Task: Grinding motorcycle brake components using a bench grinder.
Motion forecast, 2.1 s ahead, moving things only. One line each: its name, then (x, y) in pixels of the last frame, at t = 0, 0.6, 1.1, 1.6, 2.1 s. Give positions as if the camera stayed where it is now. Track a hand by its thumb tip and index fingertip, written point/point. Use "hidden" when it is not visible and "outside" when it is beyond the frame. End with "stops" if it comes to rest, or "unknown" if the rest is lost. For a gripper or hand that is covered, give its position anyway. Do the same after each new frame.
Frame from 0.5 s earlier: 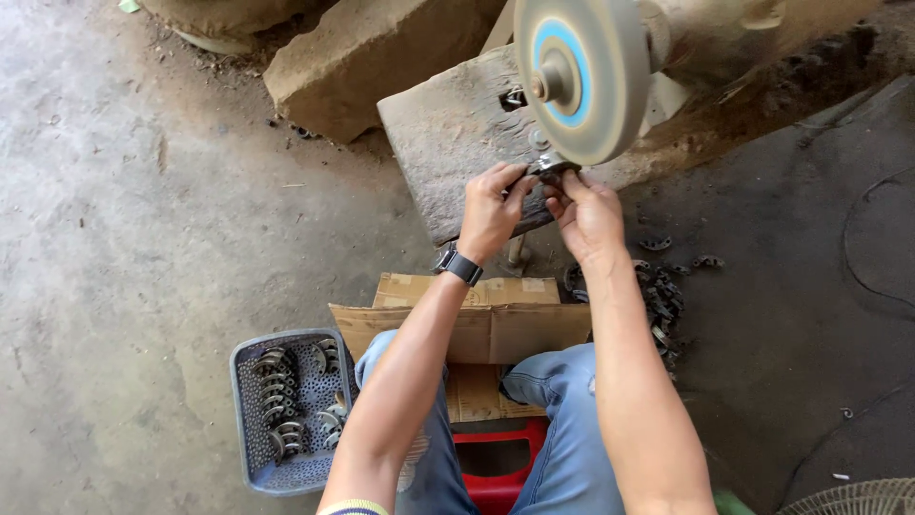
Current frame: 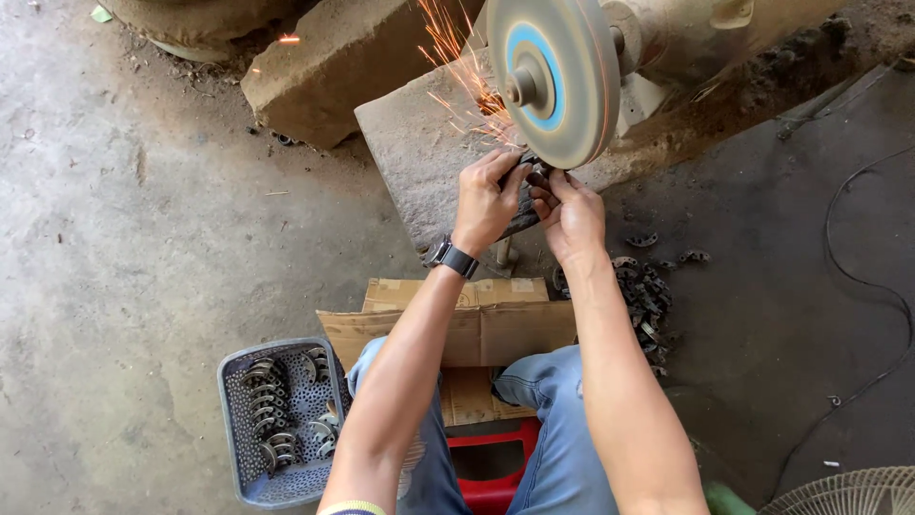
left hand: (526, 166)/(521, 161) (515, 181)/(511, 168) (521, 175)/(517, 162) (514, 182)/(511, 169) (498, 184)/(494, 172)
right hand: (559, 167)/(545, 164) (555, 167)/(544, 158) (559, 164)/(550, 155) (555, 169)/(544, 162) (537, 165)/(527, 155)

